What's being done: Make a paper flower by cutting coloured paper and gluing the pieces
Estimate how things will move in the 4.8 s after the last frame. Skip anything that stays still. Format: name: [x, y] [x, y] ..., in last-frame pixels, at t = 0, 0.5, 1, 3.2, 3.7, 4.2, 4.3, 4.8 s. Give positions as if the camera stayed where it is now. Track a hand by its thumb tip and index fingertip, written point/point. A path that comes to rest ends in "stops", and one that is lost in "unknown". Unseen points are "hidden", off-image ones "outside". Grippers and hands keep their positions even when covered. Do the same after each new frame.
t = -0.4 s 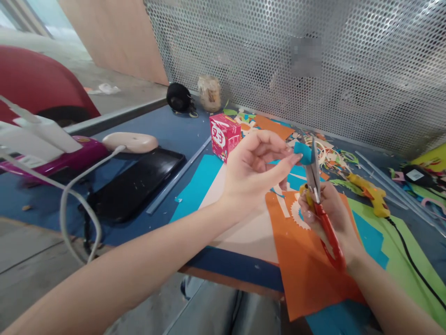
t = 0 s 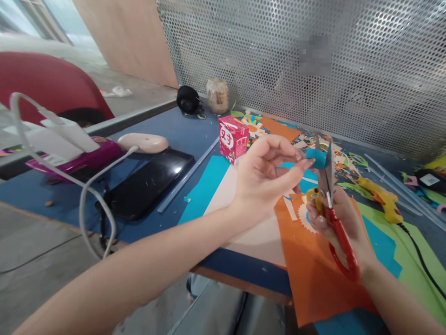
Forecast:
red and yellow scissors: [328, 203] [327, 203] [328, 205] [318, 198] stops
small blue paper cutout: [316, 158] [315, 158] [314, 157] [308, 155] stops
left hand: [319, 164]/[291, 159] [319, 163]/[291, 160] [317, 162]/[290, 161] [309, 160]/[289, 157] [307, 157]/[287, 145] [314, 156]/[291, 142] [315, 156]/[292, 143] [311, 157]/[293, 140]

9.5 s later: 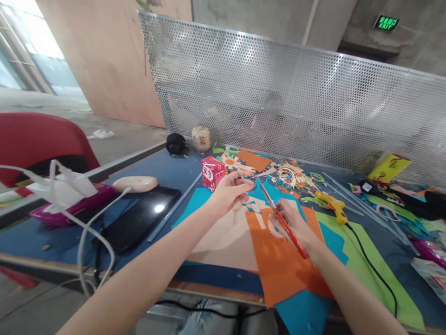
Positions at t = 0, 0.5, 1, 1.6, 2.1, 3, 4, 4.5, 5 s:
red and yellow scissors: [275, 208] [275, 208] [275, 208] [276, 208] [308, 194] [279, 211] [279, 217] stops
small blue paper cutout: [256, 182] [257, 182] [256, 183] [256, 183] [253, 182] [246, 179] [247, 188] stops
bunch of blue paper trimmings: hidden hidden hidden hidden [248, 204] [248, 204] [248, 209] [247, 216] [245, 217]
left hand: [255, 184]/[251, 176] [256, 185]/[251, 176] [256, 185]/[252, 177] [256, 185]/[251, 177] [253, 183]/[248, 177] [246, 180]/[245, 175] [249, 188]/[247, 182] [249, 193]/[249, 187] [247, 192]/[248, 187]
right hand: [267, 219]/[278, 217] [267, 218]/[278, 217] [267, 218]/[278, 216] [267, 217]/[279, 216] [302, 190]/[312, 193] [276, 209]/[280, 206] [255, 209]/[249, 209] [250, 219]/[247, 213] [251, 217]/[249, 210]

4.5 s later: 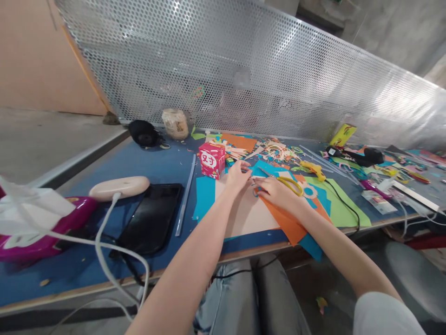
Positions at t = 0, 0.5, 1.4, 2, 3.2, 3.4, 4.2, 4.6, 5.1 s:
bunch of blue paper trimmings: [256, 191] [254, 192] [248, 192] [247, 192] [239, 195] [236, 198] [237, 200] [233, 202] [250, 191]
right hand: [258, 192]/[253, 189] [259, 191]/[254, 186] [251, 196]/[247, 183] [258, 188]/[253, 177] [243, 197]/[236, 196] [241, 200]/[235, 199] [243, 199]/[236, 198] [244, 200]/[236, 203] [256, 190]/[251, 189]

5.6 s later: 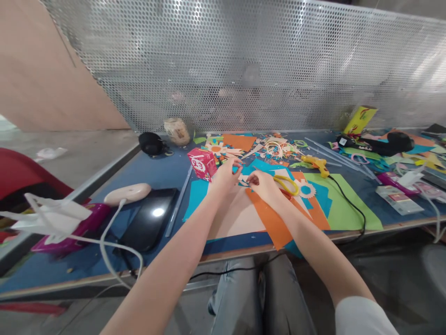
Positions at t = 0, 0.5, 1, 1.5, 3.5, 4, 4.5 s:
small blue paper cutout: [236, 168] [233, 169] [228, 166] [231, 170] [225, 164] hidden hidden
bunch of blue paper trimmings: [245, 183] [246, 184] [245, 184] [249, 180] hidden [231, 182] [235, 177]
left hand: [239, 168]/[240, 163] [237, 170]/[239, 167] [236, 164]/[236, 162] [234, 170]/[236, 168] [228, 162]/[230, 160] [222, 168]/[226, 165] [222, 169]/[225, 165]

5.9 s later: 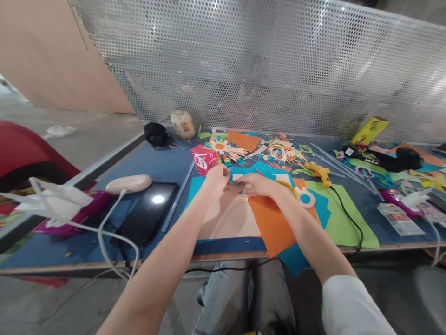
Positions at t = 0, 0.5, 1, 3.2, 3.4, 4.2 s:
right hand: [245, 193]/[235, 186] [242, 182]/[233, 180] [239, 184]/[233, 186] unknown

